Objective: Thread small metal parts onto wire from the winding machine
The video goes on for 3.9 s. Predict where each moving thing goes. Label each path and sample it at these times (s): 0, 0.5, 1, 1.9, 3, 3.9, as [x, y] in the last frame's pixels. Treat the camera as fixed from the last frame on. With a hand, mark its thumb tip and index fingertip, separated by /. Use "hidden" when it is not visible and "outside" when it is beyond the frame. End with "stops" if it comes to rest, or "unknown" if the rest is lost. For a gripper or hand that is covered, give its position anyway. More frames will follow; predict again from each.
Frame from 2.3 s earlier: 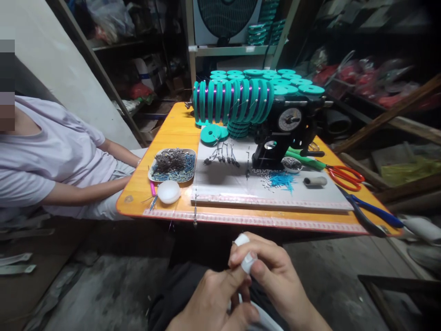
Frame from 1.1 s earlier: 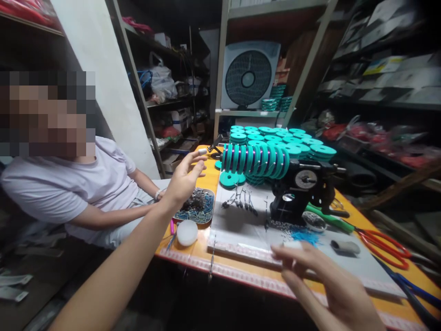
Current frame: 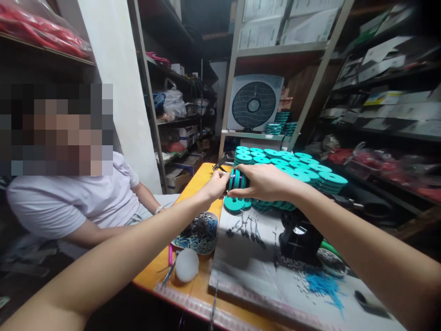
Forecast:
left hand: [231, 172]/[230, 175] [231, 171]/[231, 174] [232, 173]/[230, 168] [229, 174]/[231, 166] [211, 189]/[216, 186] [215, 184]/[215, 182]

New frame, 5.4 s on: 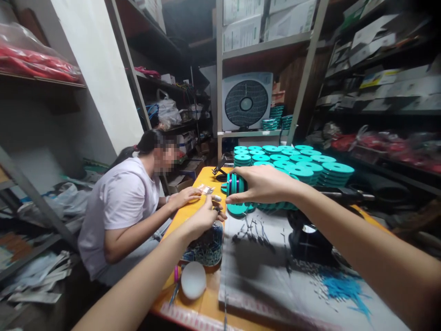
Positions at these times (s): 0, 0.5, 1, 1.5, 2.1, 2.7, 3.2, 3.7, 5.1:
teal plastic spool: [231, 185] [231, 185] [231, 185] [229, 184] [209, 181] [239, 237] [241, 259] [242, 279] [242, 279]
small black round locking nut: [217, 207] [235, 225] [279, 290] [279, 290] [279, 290] [279, 290] [279, 291] [226, 215] [222, 189]
left hand: [225, 209]/[223, 202] [245, 242]/[242, 226] [258, 275]/[258, 250] [234, 179]/[228, 173] [205, 159]/[217, 172] [246, 261]/[245, 226] [298, 330]/[277, 271] [230, 226]/[234, 214] [219, 201]/[223, 189]

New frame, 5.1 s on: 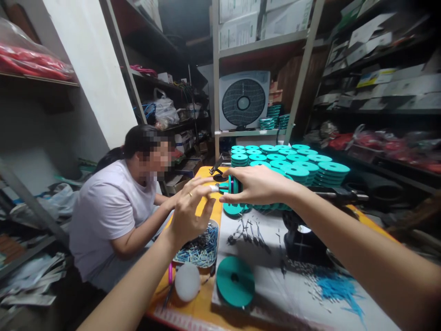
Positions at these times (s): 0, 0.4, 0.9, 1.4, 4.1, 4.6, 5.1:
small black round locking nut: [216, 189] [218, 187] [221, 186] [224, 185] hidden hidden hidden
left hand: [214, 201]/[218, 189] [212, 194]/[221, 187] [214, 187]/[223, 180] [219, 189]/[227, 183] [236, 181]/[220, 163] [227, 174]/[227, 169] [236, 177]/[233, 173]
right hand: [218, 198]/[225, 181] [219, 198]/[225, 181] [219, 198]/[225, 181] [219, 198]/[226, 182] [219, 201]/[230, 182] outside/[257, 282] outside

